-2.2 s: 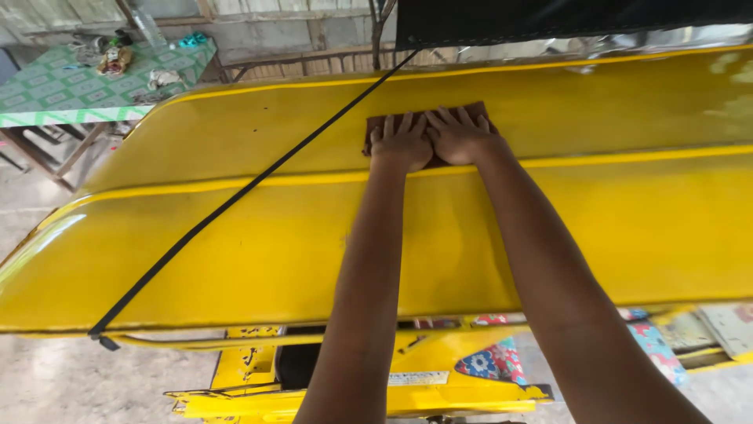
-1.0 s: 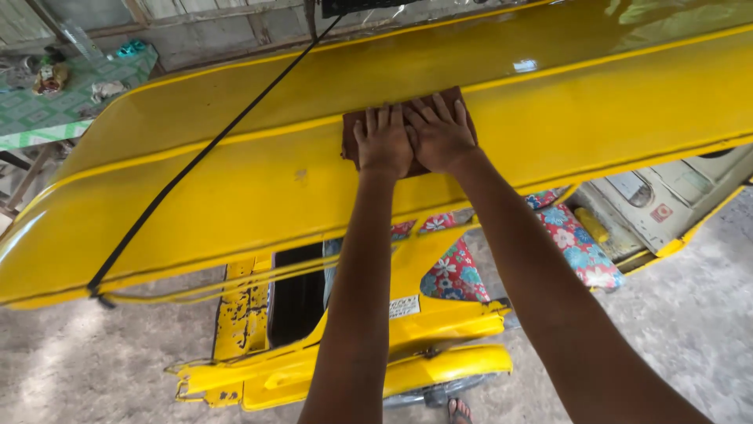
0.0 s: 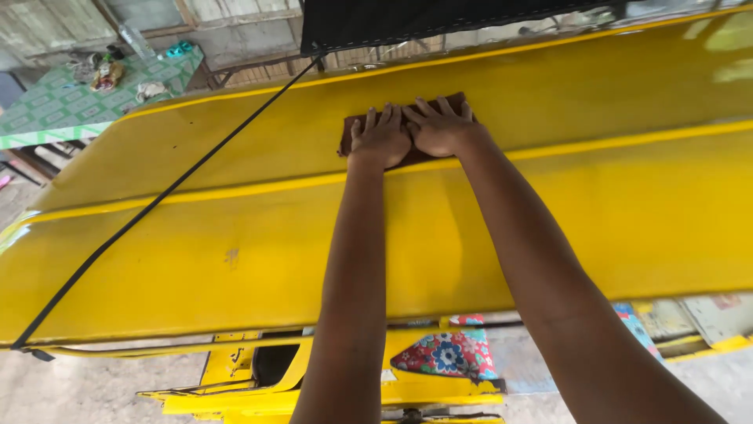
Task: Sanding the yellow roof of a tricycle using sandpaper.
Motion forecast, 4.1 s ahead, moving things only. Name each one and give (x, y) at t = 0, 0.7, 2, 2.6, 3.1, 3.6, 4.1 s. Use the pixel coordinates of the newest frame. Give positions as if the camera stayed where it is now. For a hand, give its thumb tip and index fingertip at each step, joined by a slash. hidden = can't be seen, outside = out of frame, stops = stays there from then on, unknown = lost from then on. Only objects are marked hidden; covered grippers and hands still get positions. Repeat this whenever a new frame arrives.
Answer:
brown cloth-like sanding sheet: (408, 131) (450, 232) (482, 108) (510, 149) (553, 237) (565, 189) (569, 111)
left hand: (404, 129)/(396, 104) (449, 233)/(438, 193) (478, 109)/(468, 85) (509, 146)/(496, 120) (551, 245)/(547, 204) (565, 191)/(555, 155) (571, 110)/(558, 86)
right hand: (413, 136)/(405, 105) (453, 241)/(454, 199) (494, 107)/(483, 82) (519, 148)/(509, 122) (563, 250)/(562, 206) (575, 193)/(571, 155) (580, 108)/(568, 82)

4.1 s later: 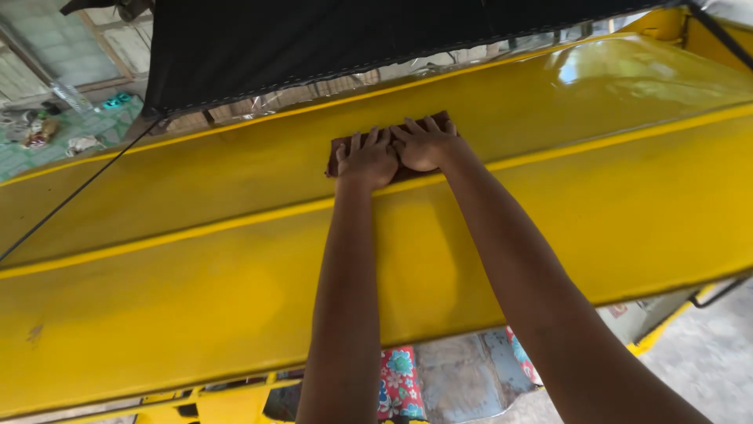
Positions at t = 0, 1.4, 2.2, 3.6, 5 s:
brown cloth-like sanding sheet: (394, 150) (438, 256) (472, 133) (552, 229) (605, 119)
left hand: (391, 150)/(386, 127) (439, 257)/(437, 220) (476, 138)/(466, 110) (560, 239)/(556, 198) (620, 116)/(602, 95)
right hand: (397, 148)/(392, 123) (444, 261)/(448, 218) (482, 135)/(473, 108) (562, 233)/(567, 190) (616, 122)/(597, 106)

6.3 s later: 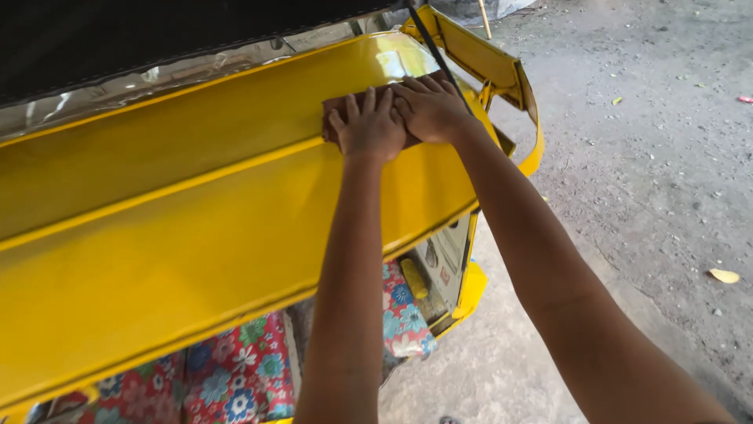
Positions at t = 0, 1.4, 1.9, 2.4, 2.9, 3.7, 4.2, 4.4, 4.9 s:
brown cloth-like sanding sheet: (394, 114) (269, 186) (147, 238) (75, 192) (69, 182) outside outside outside outside
left hand: (394, 113)/(387, 88) (266, 195)/(257, 163) (139, 247)/(131, 214) (65, 194)/(66, 173) (56, 187)/(55, 166) outside outside outside outside
right hand: (399, 106)/(394, 86) (269, 184)/(266, 148) (138, 235)/(140, 197) (71, 188)/(73, 161) (67, 182)/(65, 152) outside outside outside outside

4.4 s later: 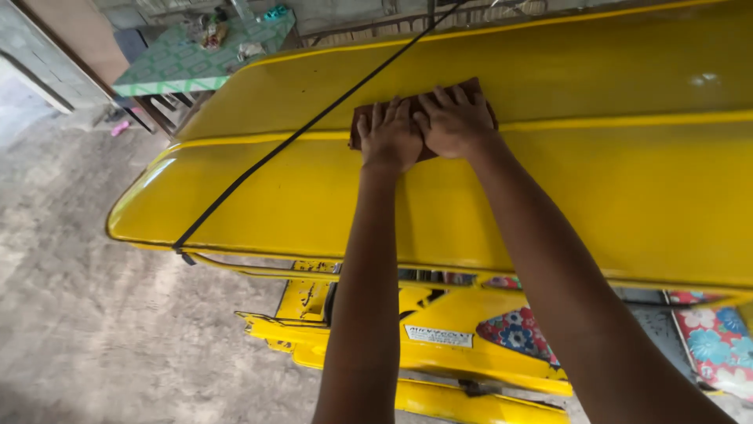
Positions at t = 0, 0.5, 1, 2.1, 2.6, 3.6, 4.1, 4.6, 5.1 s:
brown cloth-like sanding sheet: (421, 121) (415, 121) (426, 189) (598, 101) (609, 91) (658, 209) outside outside outside
left hand: (417, 119)/(404, 97) (409, 121)/(400, 100) (423, 197)/(425, 163) (605, 95)/(604, 67) (613, 91)/(611, 57) (681, 214)/(681, 168) outside outside outside
right hand: (418, 117)/(424, 91) (410, 120)/(417, 94) (426, 198)/(438, 161) (616, 85)/(626, 67) (620, 81)/(629, 54) (684, 210)/(709, 166) outside outside outside

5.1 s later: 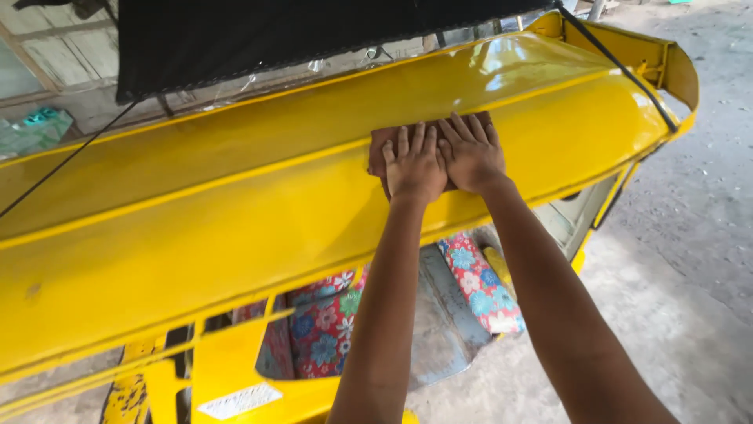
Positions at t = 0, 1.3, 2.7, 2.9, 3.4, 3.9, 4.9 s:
brown cloth-like sanding sheet: (433, 153) (526, 75) (537, 98) (525, 84) (511, 71) (515, 116) (428, 124)
left hand: (439, 150)/(430, 128) (535, 66)/(524, 52) (550, 96)/(538, 76) (537, 78)/(523, 62) (519, 66)/(504, 53) (524, 120)/(509, 96) (429, 113)/(419, 101)
right hand: (442, 144)/(443, 119) (536, 67)/(530, 55) (550, 91)/(545, 68) (534, 72)/(526, 58) (519, 80)/(504, 54) (526, 112)/(513, 90) (432, 114)/(424, 95)

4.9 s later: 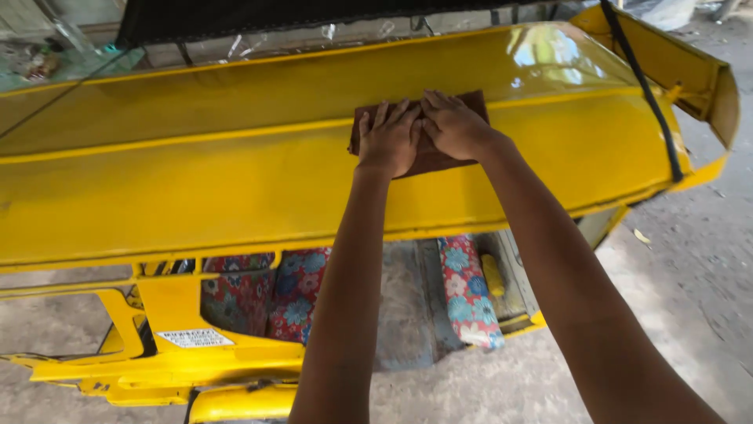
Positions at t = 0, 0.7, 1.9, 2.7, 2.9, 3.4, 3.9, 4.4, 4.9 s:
brown cloth-like sanding sheet: (420, 134) (416, 138) (428, 142) (443, 132) (439, 118) (423, 68) (425, 66) (422, 158) (422, 153)
left hand: (418, 124)/(415, 108) (381, 165)/(399, 134) (392, 152)/(402, 145) (438, 133)/(439, 81) (391, 113)/(402, 68) (357, 20)/outside outside (363, 91)/(357, 70) (357, 164)/(353, 139)
right hand: (426, 124)/(425, 101) (446, 158)/(434, 137) (502, 156)/(469, 127) (472, 70)/(474, 63) (473, 37)/(477, 27) outside outside (452, 94)/(463, 67) (419, 176)/(410, 148)

